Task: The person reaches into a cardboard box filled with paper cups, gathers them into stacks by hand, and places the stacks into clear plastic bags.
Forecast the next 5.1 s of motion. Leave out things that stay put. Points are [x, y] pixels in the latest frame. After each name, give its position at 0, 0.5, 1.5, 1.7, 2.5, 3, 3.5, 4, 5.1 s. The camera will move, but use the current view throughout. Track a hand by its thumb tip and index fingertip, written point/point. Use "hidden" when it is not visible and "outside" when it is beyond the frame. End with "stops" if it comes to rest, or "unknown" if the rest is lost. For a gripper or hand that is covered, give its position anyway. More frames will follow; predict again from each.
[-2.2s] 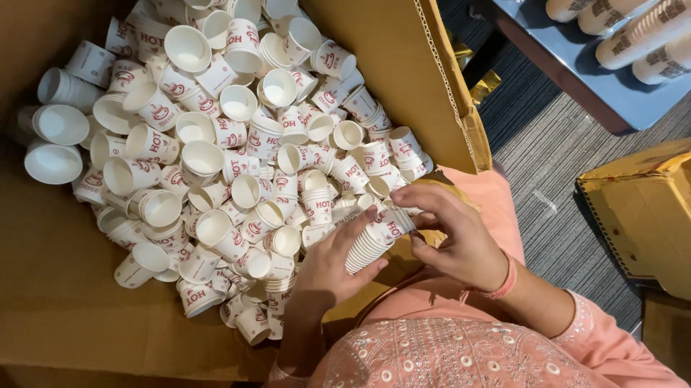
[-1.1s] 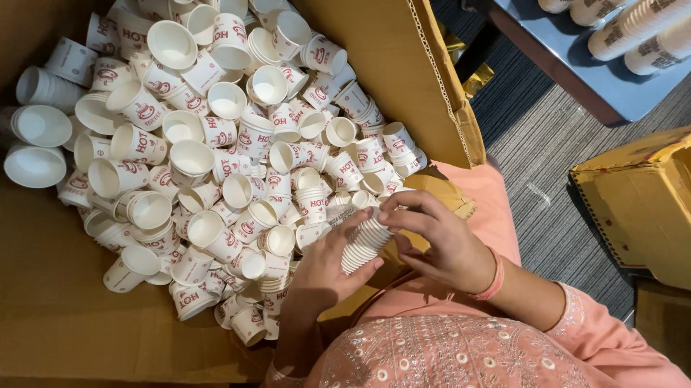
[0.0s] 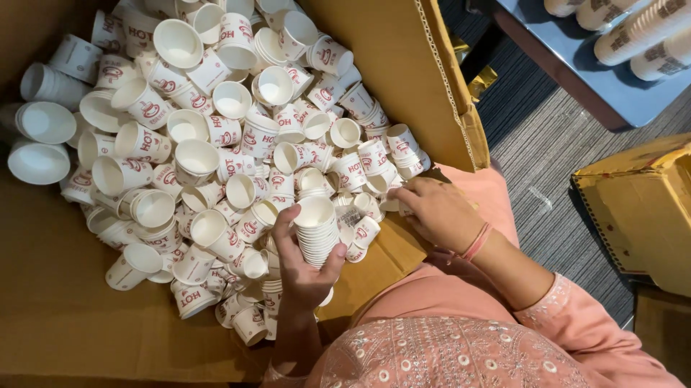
tall stack of paper cups: [317, 232] [278, 242] [338, 254] [310, 250] [337, 209] [358, 215] [374, 240] [371, 251] [367, 251]
clear printed plastic bag: [352, 216] [356, 206] [377, 156] [334, 178] [323, 177] [365, 173] [382, 196] [377, 142] [337, 181]
left hand: [339, 247]/[298, 204] [301, 242]/[242, 223] [350, 277]/[321, 225] [311, 252]/[283, 213] [318, 243]/[321, 223] [334, 249]/[343, 217] [339, 267]/[363, 228] [369, 255]/[347, 220] [371, 256]/[358, 210]
right hand: [409, 222]/[390, 195] [393, 209]/[391, 194] [424, 179]/[432, 175] [391, 216]/[394, 209] [385, 169]/[385, 162] [395, 163]/[398, 162] [398, 189]/[400, 185] [430, 144]/[433, 148] [401, 218]/[399, 212]

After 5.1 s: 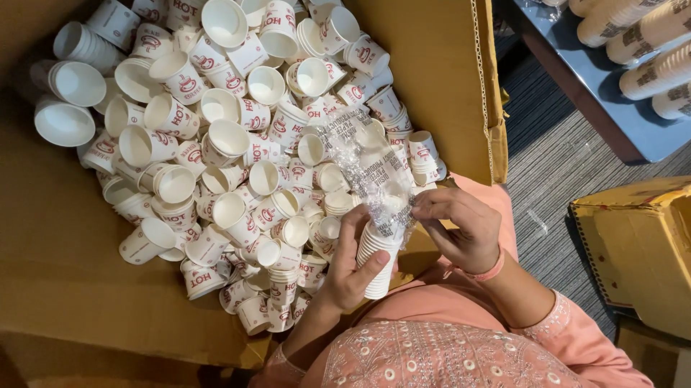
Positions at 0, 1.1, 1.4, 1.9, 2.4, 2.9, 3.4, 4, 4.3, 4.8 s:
tall stack of paper cups: [380, 248] [375, 243] [370, 241] [364, 242] [365, 249] [346, 232] [362, 247] [366, 243] [355, 234] [395, 221]
clear printed plastic bag: [367, 172] [380, 185] [376, 196] [348, 186] [360, 196] [332, 181] [363, 190] [364, 198] [347, 196] [393, 175]
left hand: [385, 253]/[375, 206] [362, 241]/[369, 208] [349, 241]/[362, 204] [338, 227]/[383, 225] [330, 230]/[389, 233] [325, 217]/[379, 212] [340, 224]/[390, 236] [336, 228]/[385, 232] [324, 219]/[372, 211] [379, 244]/[359, 200]
right hand: [418, 219]/[419, 212] [394, 257]/[389, 245] [388, 261]/[382, 249] [392, 231]/[385, 207] [392, 227]/[391, 213] [383, 246]/[379, 234] [392, 232]/[390, 220] [388, 240]/[387, 226] [384, 280]/[378, 245] [383, 254]/[410, 221]

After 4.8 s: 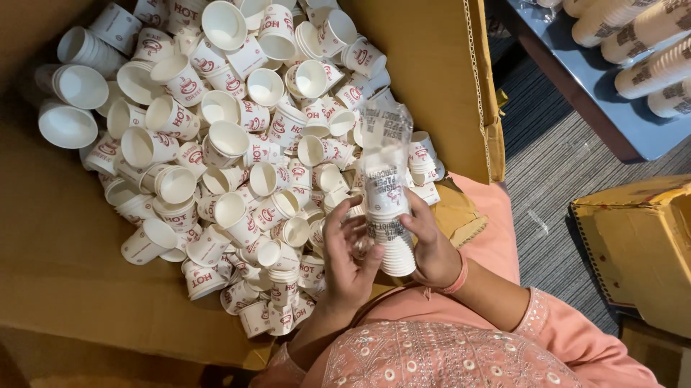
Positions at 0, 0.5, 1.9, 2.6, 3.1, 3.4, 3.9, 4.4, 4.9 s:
tall stack of paper cups: [389, 221] [379, 216] [363, 215] [350, 208] [387, 199] [381, 203] [370, 205] [363, 197] [368, 198]
clear printed plastic bag: [385, 175] [369, 177] [348, 200] [329, 188] [411, 174] [396, 183] [396, 174] [371, 165] [372, 171]
left hand: [373, 243]/[353, 200] [373, 230]/[366, 225] [380, 245]/[379, 217] [383, 247]/[377, 219] [374, 235]/[363, 198] [375, 243]/[356, 198] [364, 254]/[332, 195] [377, 244]/[337, 207] [385, 246]/[347, 212]
right hand: [378, 254]/[402, 220] [376, 251]/[399, 206] [393, 242]/[407, 238] [407, 225]/[411, 206] [401, 240]/[400, 228] [386, 247]/[382, 235] [388, 236]/[386, 228] [387, 224]/[397, 210] [389, 218]/[394, 206]

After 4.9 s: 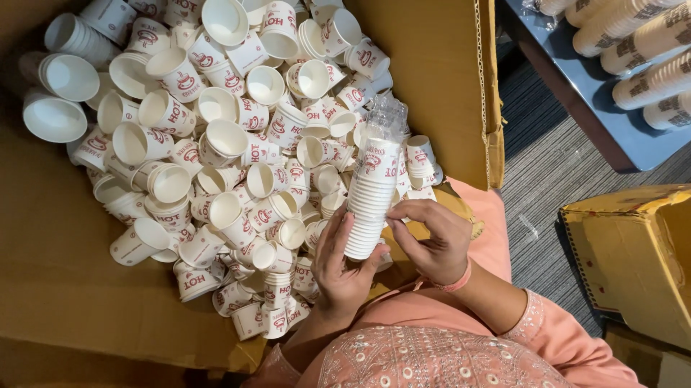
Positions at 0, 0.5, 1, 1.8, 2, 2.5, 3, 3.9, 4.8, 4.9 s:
tall stack of paper cups: [371, 199] [372, 198] [372, 207] [387, 212] [385, 213] [386, 211] [384, 206] [363, 226] [364, 216] [358, 211]
clear printed plastic bag: [376, 172] [378, 178] [376, 185] [379, 197] [380, 200] [381, 199] [383, 203] [357, 221] [358, 212] [354, 207]
left hand: [386, 248]/[349, 213] [391, 256]/[352, 212] [392, 267]/[350, 216] [388, 265]/[377, 235] [382, 251]/[376, 242] [394, 261]/[382, 249] [388, 256]/[378, 248] [379, 261]/[391, 229] [393, 259]/[396, 227] [382, 252]/[383, 217]
right hand: [392, 220]/[398, 209] [388, 237]/[395, 227] [391, 241]/[387, 228] [388, 249]/[405, 217] [387, 243]/[413, 226] [386, 241]/[415, 226] [393, 234]/[416, 224] [395, 244]/[408, 241] [385, 236]/[405, 218] [391, 230]/[399, 210]

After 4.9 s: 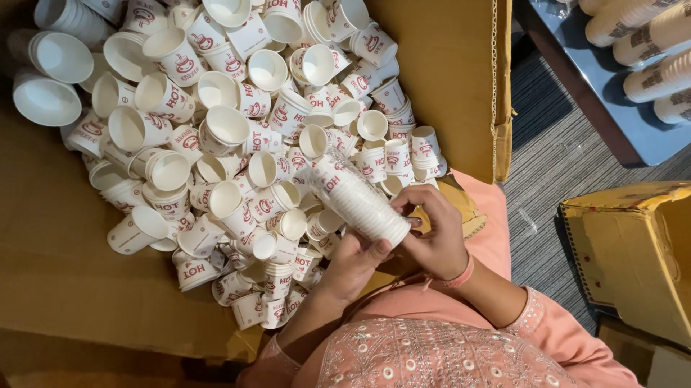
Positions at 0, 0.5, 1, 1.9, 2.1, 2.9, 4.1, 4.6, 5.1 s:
tall stack of paper cups: [363, 202] [404, 218] [421, 201] [396, 240] [389, 237] [385, 238] [386, 218] [443, 240] outside
clear printed plastic bag: [358, 198] [399, 212] [419, 198] [396, 243] [389, 239] [385, 243] [386, 218] [443, 240] outside
left hand: [386, 244]/[388, 209] [391, 247]/[394, 213] [382, 227]/[366, 207] [401, 274]/[407, 225] [399, 264]/[397, 217] [396, 242]/[390, 207] [347, 217]/[336, 190] [369, 220]/[389, 228] [385, 231]/[395, 210]
right hand: [396, 222]/[405, 202] [428, 218]/[430, 214] [457, 216]/[454, 209] [453, 216]/[450, 208] [424, 254]/[415, 226] [424, 239]/[415, 228] [403, 273]/[416, 187] [390, 243]/[409, 198] [633, 149]/[656, 149]

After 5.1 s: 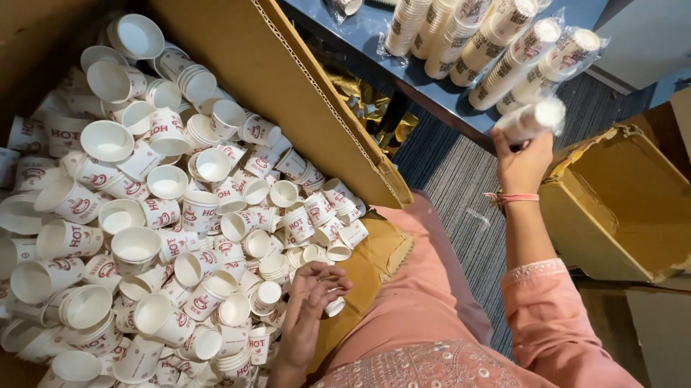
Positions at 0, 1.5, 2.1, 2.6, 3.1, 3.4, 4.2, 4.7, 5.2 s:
tall stack of paper cups: [529, 122] [489, 108] stops
clear printed plastic bag: [529, 122] [489, 108] stops
short stack of paper cups: hidden [313, 265] [322, 292] [319, 291] [295, 291] [318, 298] [319, 294] [321, 286] [329, 287]
white paper cup with red print: hidden hidden [328, 267] [336, 259] [301, 283] hidden hidden hidden hidden
white paper cup with red print: hidden hidden hidden hidden hidden hidden [318, 248] [327, 265] [333, 273]
left hand: [314, 291]/[322, 265] [305, 288]/[277, 275] [347, 299]/[320, 264] [329, 295]/[319, 265] [308, 295]/[294, 269] [332, 300]/[325, 264] [334, 289]/[324, 271] [337, 290]/[318, 259] [339, 290]/[334, 263]
right hand: [493, 133]/[510, 125] [326, 284]/[321, 256] [358, 249]/[345, 246] [358, 264]/[343, 257] [354, 264]/[338, 251] [339, 319]/[322, 302] [332, 237]/[309, 230] [344, 266]/[336, 267] [347, 292]/[342, 283]

